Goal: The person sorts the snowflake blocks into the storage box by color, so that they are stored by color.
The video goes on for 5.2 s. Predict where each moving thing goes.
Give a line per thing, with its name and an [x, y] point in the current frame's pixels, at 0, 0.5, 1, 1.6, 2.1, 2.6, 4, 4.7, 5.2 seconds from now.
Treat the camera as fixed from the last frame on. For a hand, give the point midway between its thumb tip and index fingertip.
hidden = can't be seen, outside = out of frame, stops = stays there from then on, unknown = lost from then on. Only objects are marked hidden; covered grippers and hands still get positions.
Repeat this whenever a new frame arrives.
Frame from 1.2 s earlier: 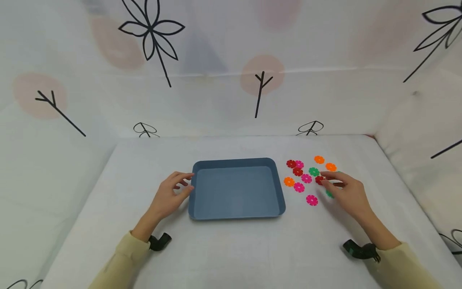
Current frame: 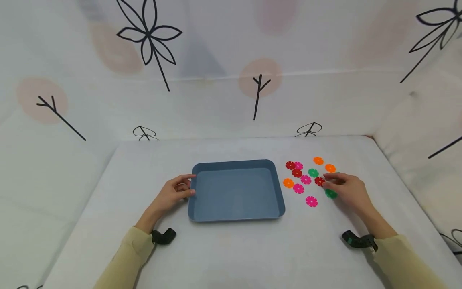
red snowflake block: [320, 181] [320, 181] [320, 182] [323, 184] [323, 180] [311, 172] [235, 166] [216, 170] [212, 174]
right hand: [332, 181] [330, 183] [329, 182] [330, 182] [333, 179] [321, 169] [243, 164] [223, 168] [220, 173]

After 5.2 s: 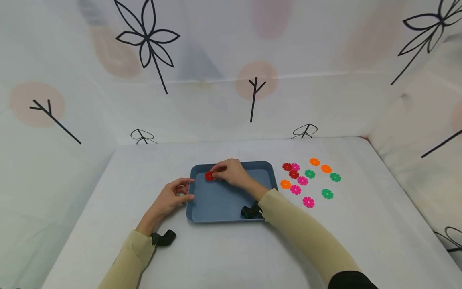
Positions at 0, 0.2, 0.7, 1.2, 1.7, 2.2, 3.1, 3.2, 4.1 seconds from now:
right hand: [218, 175] [218, 177] [218, 177] [218, 177] [218, 176] [218, 176] [219, 170] [221, 168] [278, 155]

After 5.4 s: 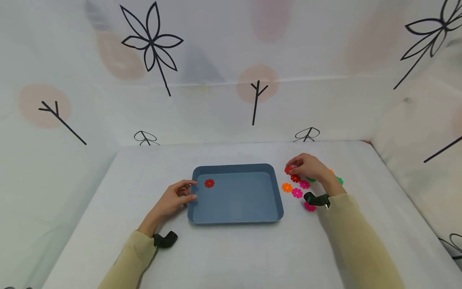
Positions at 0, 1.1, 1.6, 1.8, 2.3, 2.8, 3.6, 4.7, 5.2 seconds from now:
red snowflake block: [289, 170] [292, 170] [289, 165] [284, 161] [263, 161] [238, 171] [218, 187] [213, 191] [212, 191]
right hand: [295, 170] [299, 166] [297, 161] [293, 157] [272, 158] [245, 169] [225, 184] [220, 187] [219, 187]

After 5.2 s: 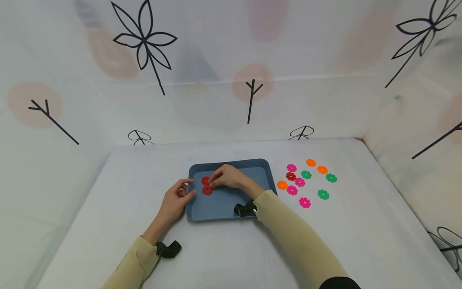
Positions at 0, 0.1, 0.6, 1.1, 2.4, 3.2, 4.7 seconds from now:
right hand: [215, 185] [215, 185] [216, 183] [229, 173] [299, 172] [296, 176] [301, 169]

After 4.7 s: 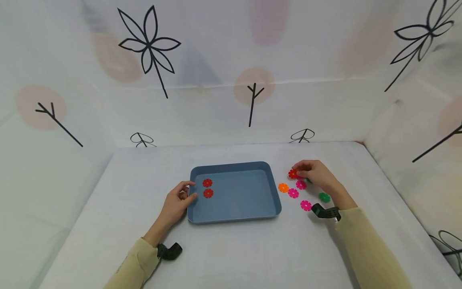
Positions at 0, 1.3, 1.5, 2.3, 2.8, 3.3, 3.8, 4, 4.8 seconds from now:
red snowflake block: [293, 173] [253, 166] [243, 169] [221, 185] [213, 196] [209, 203] [209, 205] stops
right hand: [302, 171] [261, 164] [251, 167] [228, 182] [220, 193] [216, 200] stops

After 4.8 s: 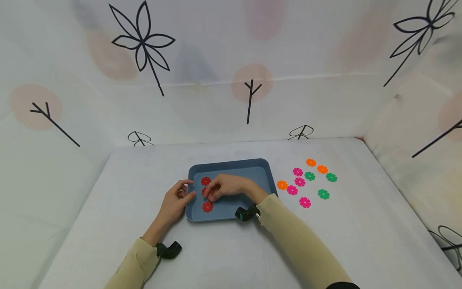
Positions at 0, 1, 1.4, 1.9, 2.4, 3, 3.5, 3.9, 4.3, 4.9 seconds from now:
orange snowflake block: [322, 169] [322, 169] [322, 169] [322, 169] [322, 169] [322, 169] [326, 168] [327, 167] [326, 164] [299, 159]
right hand: [214, 200] [243, 165] [282, 155] [327, 159] [329, 168] [328, 169] [331, 166] [335, 163] [336, 160] [308, 156]

